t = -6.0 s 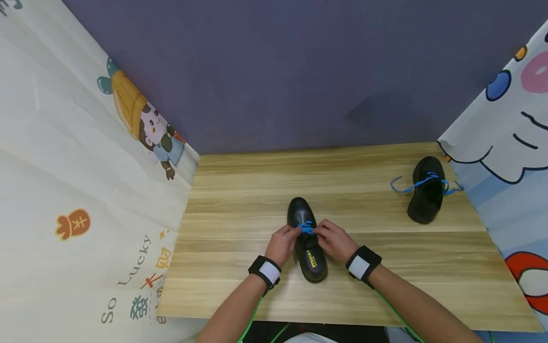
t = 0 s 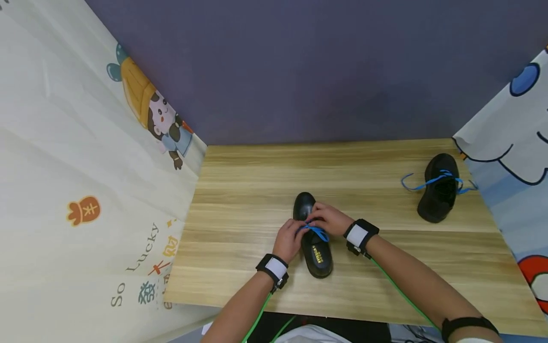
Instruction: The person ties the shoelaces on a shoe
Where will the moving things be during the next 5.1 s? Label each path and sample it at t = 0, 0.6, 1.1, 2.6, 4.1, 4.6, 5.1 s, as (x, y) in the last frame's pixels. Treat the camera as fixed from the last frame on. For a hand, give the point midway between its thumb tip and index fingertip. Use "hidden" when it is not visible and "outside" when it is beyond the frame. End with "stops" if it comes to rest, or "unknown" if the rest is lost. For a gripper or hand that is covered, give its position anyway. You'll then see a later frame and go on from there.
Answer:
right hand: (311, 224) (315, 225) (315, 224) (317, 234) (326, 234) stops

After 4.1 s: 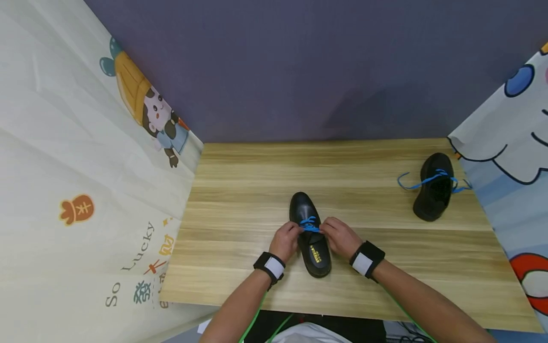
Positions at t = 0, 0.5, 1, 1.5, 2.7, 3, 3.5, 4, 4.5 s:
black leather shoe: (310, 234) (310, 235) (310, 235) (310, 236) (298, 216) (285, 201) (275, 188) (276, 180) (275, 176)
blue shoelace: (309, 226) (309, 226) (309, 226) (309, 227) (299, 207) (285, 192) (273, 179) (275, 173) (273, 171)
left hand: (303, 233) (303, 233) (302, 233) (309, 226) (313, 219) (298, 202) (283, 187) stops
right hand: (323, 233) (324, 232) (325, 232) (330, 232) (356, 224) (362, 223) (380, 211) (405, 199) (420, 192)

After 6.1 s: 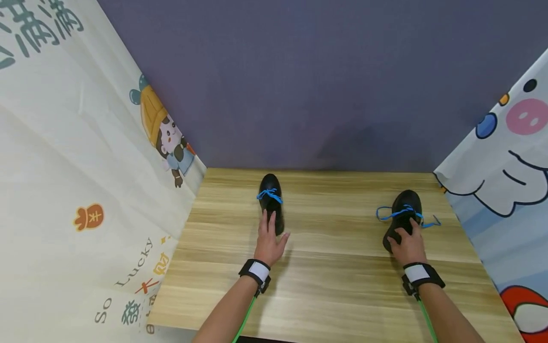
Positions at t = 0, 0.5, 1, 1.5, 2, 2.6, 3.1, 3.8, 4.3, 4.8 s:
black leather shoe: (403, 220) (375, 225) (359, 229) (343, 235) (332, 239) (321, 245) (316, 248) (316, 250) (314, 255) (314, 255)
blue shoelace: (406, 211) (378, 214) (361, 219) (345, 225) (334, 229) (322, 235) (318, 239) stops
left hand: (283, 224) (288, 229) (296, 234) (308, 241) (313, 241) (314, 237) (314, 234) (310, 244) (309, 248) (306, 246)
right hand: (400, 237) (371, 244) (353, 251) (337, 261) (327, 268) (316, 278) (311, 282) (327, 243) (325, 251) (331, 246)

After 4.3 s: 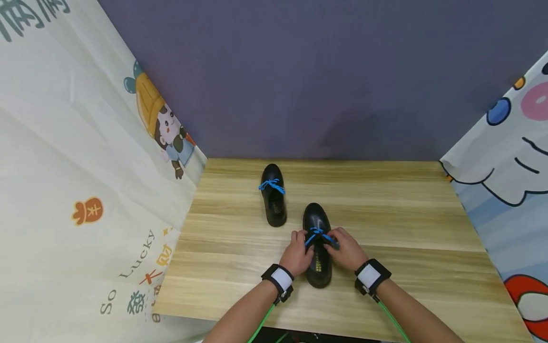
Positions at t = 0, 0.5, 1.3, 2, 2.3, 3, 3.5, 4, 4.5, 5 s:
left hand: (312, 240) (309, 239) (308, 238) (307, 249) (308, 251) (307, 247) (309, 240) stops
right hand: (329, 243) (334, 238) (337, 241) (336, 257) (336, 260) (334, 256) (334, 240) (333, 245) (328, 244) (335, 244)

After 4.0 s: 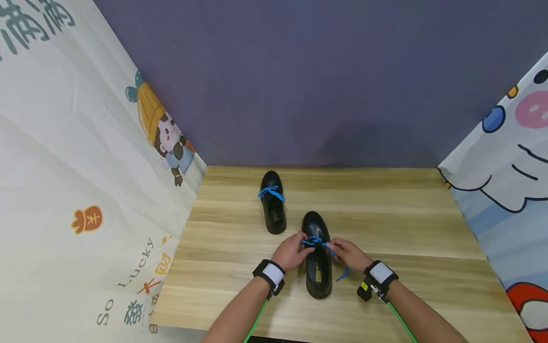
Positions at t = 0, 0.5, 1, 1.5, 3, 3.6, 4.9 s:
left hand: (313, 247) (311, 244) (309, 246) (306, 245) (307, 235) (306, 233) (316, 229)
right hand: (333, 251) (328, 250) (335, 250) (342, 249) (334, 239) (335, 233) (319, 237)

